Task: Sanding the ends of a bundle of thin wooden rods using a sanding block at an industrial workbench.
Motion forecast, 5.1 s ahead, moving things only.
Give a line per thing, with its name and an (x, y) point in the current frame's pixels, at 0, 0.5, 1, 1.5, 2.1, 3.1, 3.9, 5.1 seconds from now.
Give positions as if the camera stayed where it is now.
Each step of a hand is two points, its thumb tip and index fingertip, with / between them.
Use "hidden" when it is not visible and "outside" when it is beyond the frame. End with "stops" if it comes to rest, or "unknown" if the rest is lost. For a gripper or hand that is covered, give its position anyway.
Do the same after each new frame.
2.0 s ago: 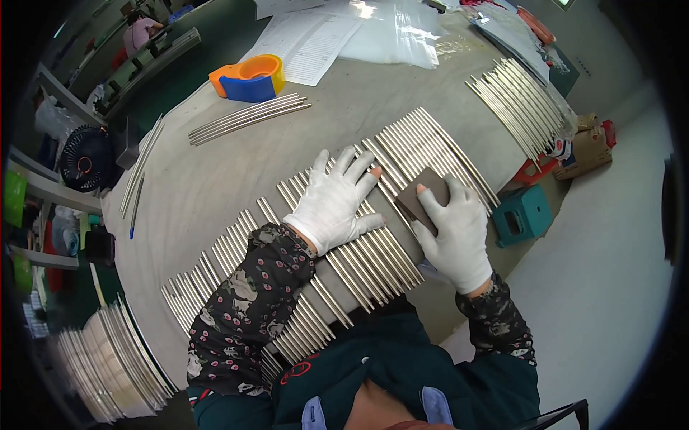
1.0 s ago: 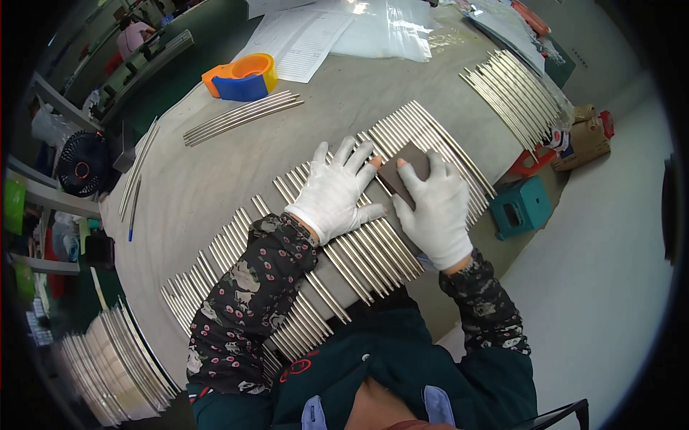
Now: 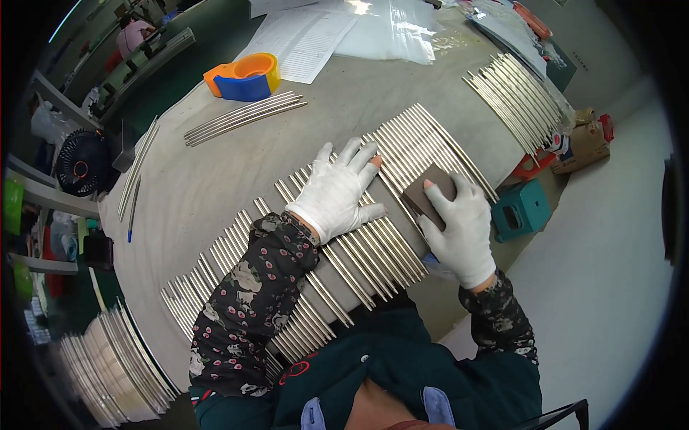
brown sanding block: (431, 193) (451, 212) (435, 206) (423, 190) (425, 193) (489, 232) (482, 256) (471, 261)
right hand: (426, 215)/(430, 180) (442, 241)/(450, 205) (426, 235)/(433, 198) (420, 215)/(422, 182) (423, 215)/(424, 182) (474, 256)/(493, 224) (470, 276)/(490, 248) (462, 286)/(472, 255)

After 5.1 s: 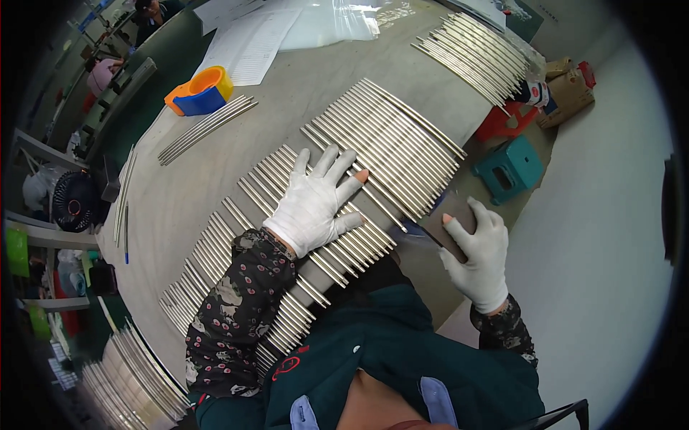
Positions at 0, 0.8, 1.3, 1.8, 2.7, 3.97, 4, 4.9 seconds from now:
brown sanding block: (449, 225) (421, 202) (420, 201) (410, 207) (447, 227) (438, 223) (439, 223) (458, 205)
row of thin shiny rods: (314, 210) (313, 208) (314, 208) (314, 207) (317, 204) (331, 191) (331, 192) (337, 190)
right hand: (446, 252)/(447, 217) (413, 233)/(416, 197) (417, 230)/(416, 196) (405, 237)/(405, 203) (441, 255)/(447, 221) (429, 251)/(436, 218) (430, 251)/(437, 218) (449, 231)/(457, 197)

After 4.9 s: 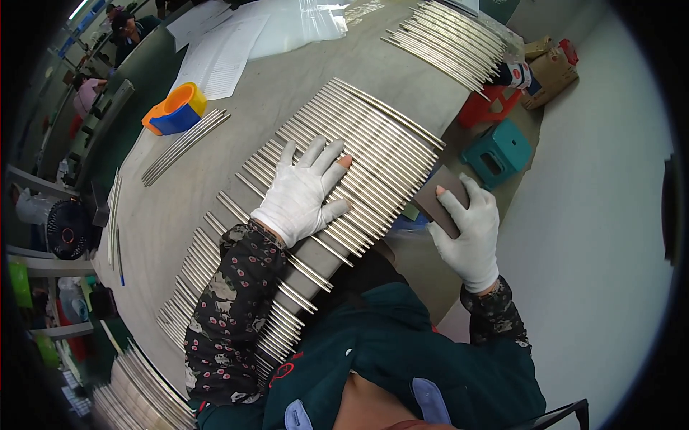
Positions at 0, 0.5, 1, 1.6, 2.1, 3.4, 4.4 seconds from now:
brown sanding block: (442, 199) (439, 189) (416, 178) (452, 210) (439, 200) (431, 208) (430, 216)
right hand: (435, 226)/(440, 191) (433, 216)/(436, 181) (416, 206)/(411, 172) (445, 236)/(450, 203) (433, 231)/(437, 194) (423, 237)/(428, 199) (424, 247)/(426, 210)

